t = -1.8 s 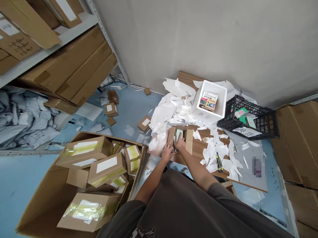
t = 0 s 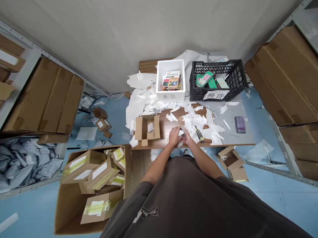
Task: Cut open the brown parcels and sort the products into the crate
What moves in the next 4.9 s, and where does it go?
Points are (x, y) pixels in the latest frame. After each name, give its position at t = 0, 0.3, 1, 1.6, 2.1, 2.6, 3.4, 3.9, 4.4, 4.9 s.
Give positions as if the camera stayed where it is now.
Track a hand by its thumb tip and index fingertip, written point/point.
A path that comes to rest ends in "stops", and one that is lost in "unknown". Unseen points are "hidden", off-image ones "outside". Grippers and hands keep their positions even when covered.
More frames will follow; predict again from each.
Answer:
green product box: (181, 135) (181, 131) (178, 132) (177, 129) (176, 129) (178, 129) (178, 137) stops
pink tumbler: hidden hidden (177, 130) (177, 128) (177, 129) (181, 116) (184, 107) (190, 104) (191, 103) (187, 103)
left hand: (180, 136)/(181, 126) (182, 134)/(180, 123) (176, 135)/(174, 126) (178, 134)/(176, 123) (180, 134)/(178, 123) (182, 136)/(175, 119) (189, 126)/(177, 95) (193, 126)/(177, 97) (191, 128)/(181, 95) (191, 129)/(175, 95)
right hand: (184, 128)/(180, 133) (197, 129)/(193, 133) (180, 128)/(181, 125) (181, 127)/(179, 125) (180, 133)/(175, 125) (186, 115)/(182, 108) (183, 116)/(189, 84) (181, 118)/(196, 79) (184, 124)/(196, 83) (179, 125)/(194, 86)

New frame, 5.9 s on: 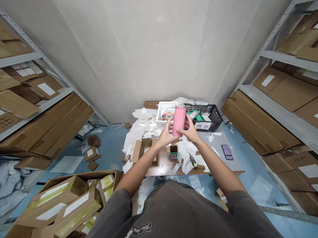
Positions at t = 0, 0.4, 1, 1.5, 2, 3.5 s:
pink tumbler: (179, 121) (179, 124) (177, 134) (173, 142) (174, 144) hidden
left hand: (182, 137)/(174, 117) (181, 139)/(173, 120) (176, 129)/(173, 120) (175, 139)/(174, 132) (176, 147)/(175, 140) (175, 153)/(173, 148)
right hand: (176, 130)/(184, 113) (176, 133)/(184, 115) (174, 142)/(178, 127) (178, 149)/(179, 144) (178, 148)/(180, 151) (173, 149)/(175, 146)

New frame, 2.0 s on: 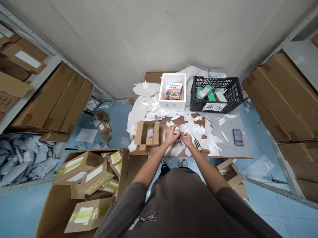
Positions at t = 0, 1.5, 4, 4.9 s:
green product box: (178, 137) (177, 137) (214, 90) (218, 92)
left hand: (179, 134)/(178, 126) (178, 138)/(176, 133) (215, 93)/(211, 89) (173, 117)/(173, 111)
right hand: (181, 133)/(184, 137) (175, 135)/(179, 131) (218, 91)/(219, 89) (177, 120)/(177, 115)

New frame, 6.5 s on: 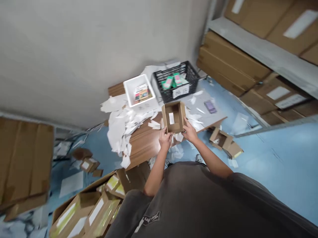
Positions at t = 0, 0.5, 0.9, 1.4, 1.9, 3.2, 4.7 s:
open brown cardboard box: (174, 117) (252, 135) (217, 137) stops
brown parcel with yellow tape and white label: (101, 216) (101, 216) (101, 216) (101, 216) (101, 216) (104, 218) (133, 159)
left hand: (172, 134)/(172, 135) (254, 142)/(255, 143) (255, 145)/(265, 136) (220, 134)/(221, 124) (158, 173)/(147, 167) (120, 219)/(108, 218) (136, 170)/(126, 157)
right hand: (184, 133)/(183, 133) (268, 151)/(270, 152) (287, 160)/(295, 156) (239, 131)/(240, 122) (171, 154)/(163, 146) (121, 207)/(106, 208) (146, 161)/(132, 151)

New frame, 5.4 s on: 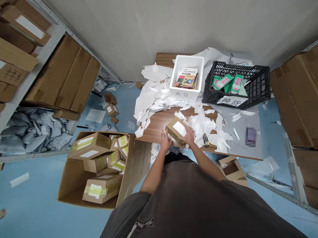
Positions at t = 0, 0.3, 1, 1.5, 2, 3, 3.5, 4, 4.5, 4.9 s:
brown parcel with yellow tape and white label: (179, 131) (178, 128) (178, 127) (177, 126) (180, 128) (178, 121) (173, 123) (175, 123) (177, 123) (178, 124)
yellow and black utility knife: (206, 140) (206, 140) (206, 140) (206, 140) (206, 140) (206, 140) (206, 140) (205, 139) (208, 137) (206, 133)
left hand: (170, 141)/(166, 129) (176, 143)/(175, 130) (175, 124)/(171, 117) (172, 132)/(173, 122) (175, 133)/(176, 124) (174, 129)/(174, 120) (172, 129)/(170, 117) unknown
right hand: (178, 137)/(185, 127) (182, 132)/(184, 130) (183, 121)/(184, 117) (181, 133)/(180, 124) (184, 132)/(185, 121) (183, 129)/(182, 122) (182, 126)/(183, 118) (205, 141)/(207, 138) (204, 141)/(206, 141) (202, 133)/(206, 131)

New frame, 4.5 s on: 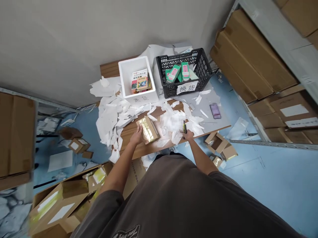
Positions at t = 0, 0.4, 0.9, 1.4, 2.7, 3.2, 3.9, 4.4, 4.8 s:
brown parcel with yellow tape and white label: (148, 130) (149, 131) (150, 131) (148, 132) (152, 134) stops
yellow and black utility knife: (185, 128) (179, 127) (144, 125) hidden (163, 126) (167, 137) stops
left hand: (147, 142)/(142, 125) (148, 142)/(144, 126) (151, 142)/(147, 126) (150, 142)/(147, 127) (160, 142)/(160, 136) stops
right hand: (183, 133)/(185, 132) (176, 128)/(178, 124) (146, 130)/(147, 121) unknown

